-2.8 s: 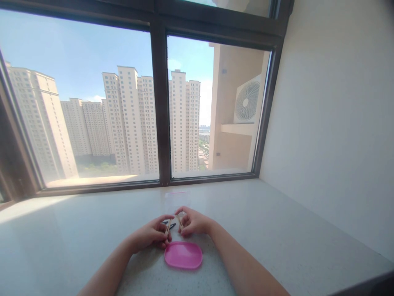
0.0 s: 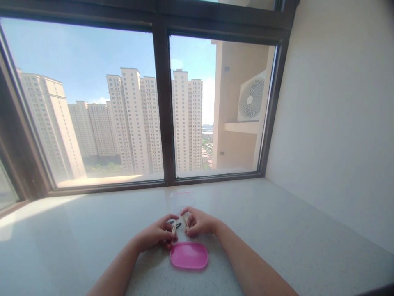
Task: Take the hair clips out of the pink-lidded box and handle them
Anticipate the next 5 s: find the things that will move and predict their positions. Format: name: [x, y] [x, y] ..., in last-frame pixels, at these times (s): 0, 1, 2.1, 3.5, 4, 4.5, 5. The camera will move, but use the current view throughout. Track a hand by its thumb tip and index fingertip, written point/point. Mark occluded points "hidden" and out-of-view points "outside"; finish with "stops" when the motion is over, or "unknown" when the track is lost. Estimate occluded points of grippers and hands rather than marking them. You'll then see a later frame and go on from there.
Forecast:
right hand: [189, 239]/[181, 217] [189, 240]/[181, 218] [188, 238]/[182, 217] [187, 235]/[182, 217] [186, 232]/[182, 217] [185, 224]/[183, 216] [188, 226]/[183, 216]

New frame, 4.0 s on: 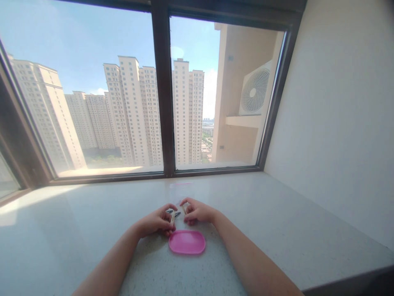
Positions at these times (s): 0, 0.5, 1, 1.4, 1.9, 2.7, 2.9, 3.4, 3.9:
left hand: [174, 228]/[177, 213] [173, 229]/[177, 213] [173, 222]/[176, 212] [174, 220]/[175, 213] [170, 224]/[176, 212] [172, 228]/[176, 210] stops

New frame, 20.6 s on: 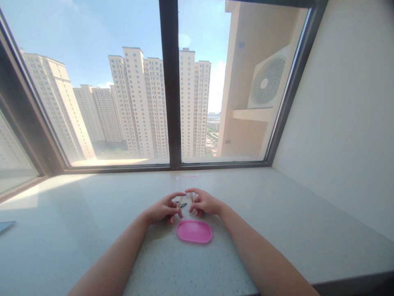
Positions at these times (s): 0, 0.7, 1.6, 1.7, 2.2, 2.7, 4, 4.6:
beige hair clip: [180, 202] [181, 200] [178, 192] [177, 192] [179, 194] [182, 195] [187, 189] [194, 189]
beige hair clip: [191, 198] [191, 198] [190, 191] [190, 190] [187, 192] [183, 197] [188, 187] [195, 188]
left hand: [181, 211]/[185, 194] [181, 210]/[184, 192] [183, 198]/[180, 197] [183, 198]/[180, 197] [184, 198]/[181, 197] [186, 201]/[185, 201] [179, 192]/[177, 186] [171, 193]/[174, 189]
right hand: [190, 208]/[185, 193] [191, 209]/[186, 189] [187, 198]/[190, 195] [187, 198]/[189, 195] [186, 199]/[188, 197] [184, 204]/[185, 203] [191, 192]/[188, 188] [194, 191]/[192, 187]

